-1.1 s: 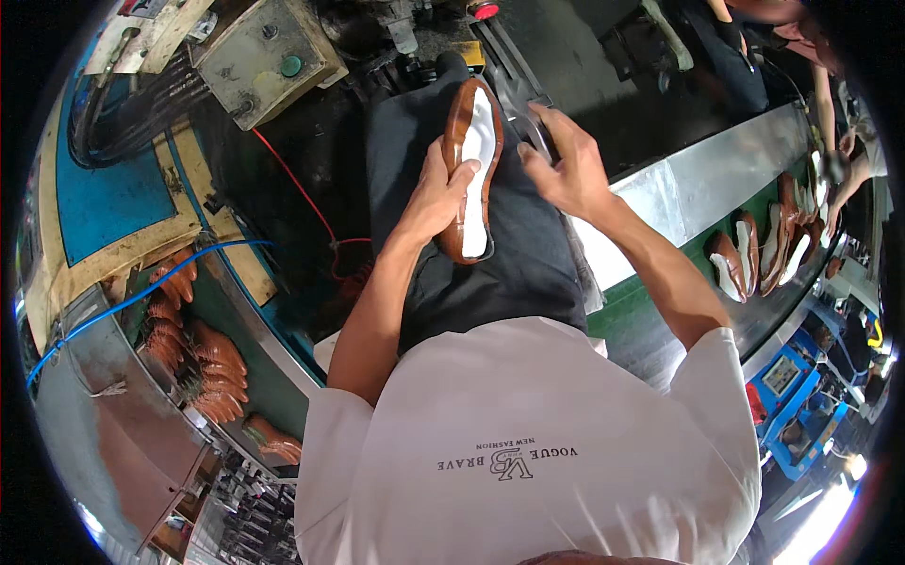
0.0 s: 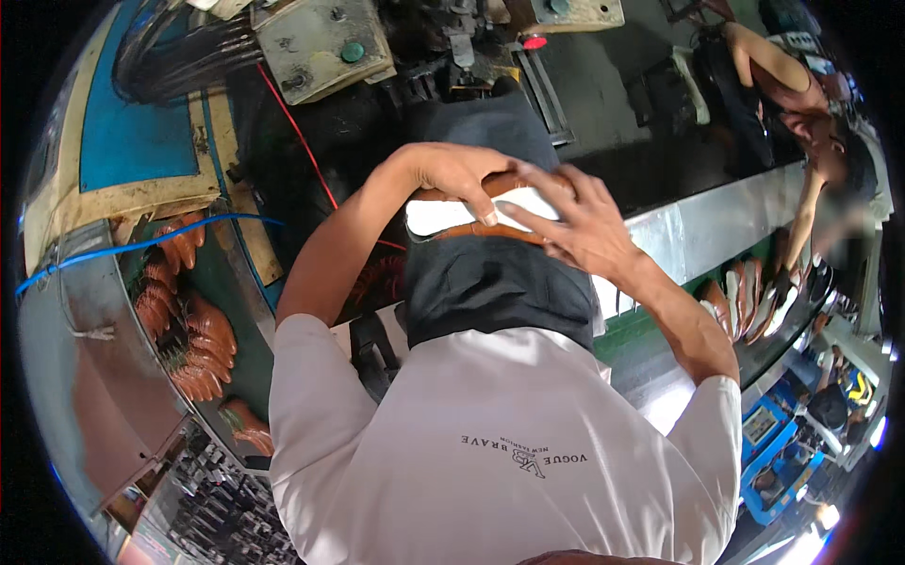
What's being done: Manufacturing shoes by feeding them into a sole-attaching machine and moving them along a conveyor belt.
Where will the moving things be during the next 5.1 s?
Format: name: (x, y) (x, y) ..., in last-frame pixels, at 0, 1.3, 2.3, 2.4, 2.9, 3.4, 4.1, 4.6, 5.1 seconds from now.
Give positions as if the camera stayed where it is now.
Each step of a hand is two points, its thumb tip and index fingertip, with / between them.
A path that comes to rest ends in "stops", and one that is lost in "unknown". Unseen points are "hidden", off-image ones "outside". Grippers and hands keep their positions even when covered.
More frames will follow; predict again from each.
brown leather shoe with white insole: (484, 212) outside outside outside outside outside outside hidden outside
left hand: (487, 226)/(519, 187) (452, 149)/(445, 125) (428, 151)/(424, 131) (429, 150)/(425, 130) (434, 147)/(430, 127) (435, 149)/(431, 127) (437, 152)/(430, 130) (440, 152)/(435, 128) (530, 167)/(541, 152)
right hand: (556, 242)/(518, 203) outside (460, 28)/outside (454, 25)/(469, 7) (453, 24)/(463, 10) outside outside unknown

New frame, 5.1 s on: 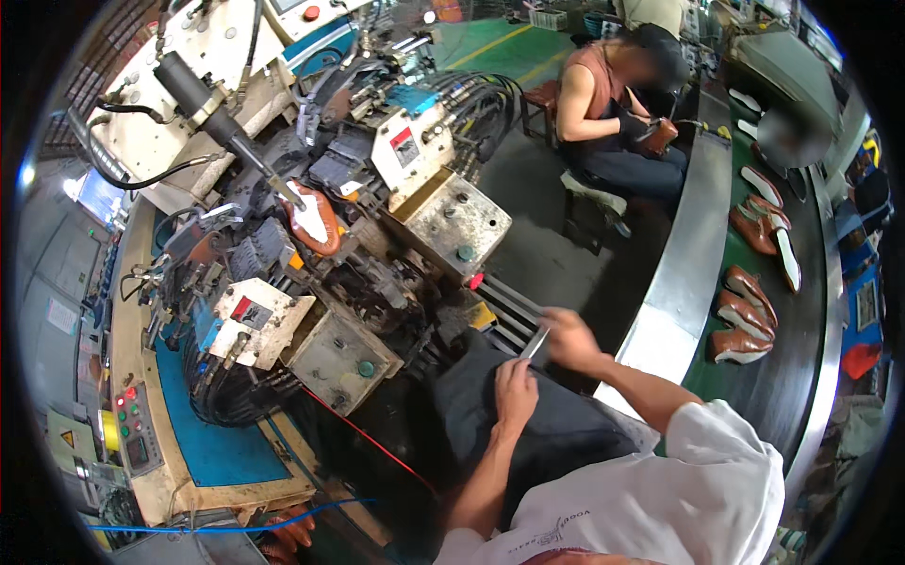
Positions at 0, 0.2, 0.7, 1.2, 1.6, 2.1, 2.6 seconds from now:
brown leather shoe with white insole: (740, 346) (740, 346) (739, 348) (720, 375) (603, 370) (452, 487) (442, 488)
left hand: (527, 376)/(527, 362) (549, 376)/(553, 367) (539, 381)/(542, 375) (551, 369)/(554, 361) (582, 331)/(564, 304) (441, 419)/(436, 413) (439, 412)/(439, 412)
right hand: (553, 339)/(544, 321) (710, 360)/(717, 339) (749, 371)/(758, 338) (710, 383)/(725, 381) (600, 376)/(616, 344) (501, 447)/(501, 415) (545, 448)/(496, 454)

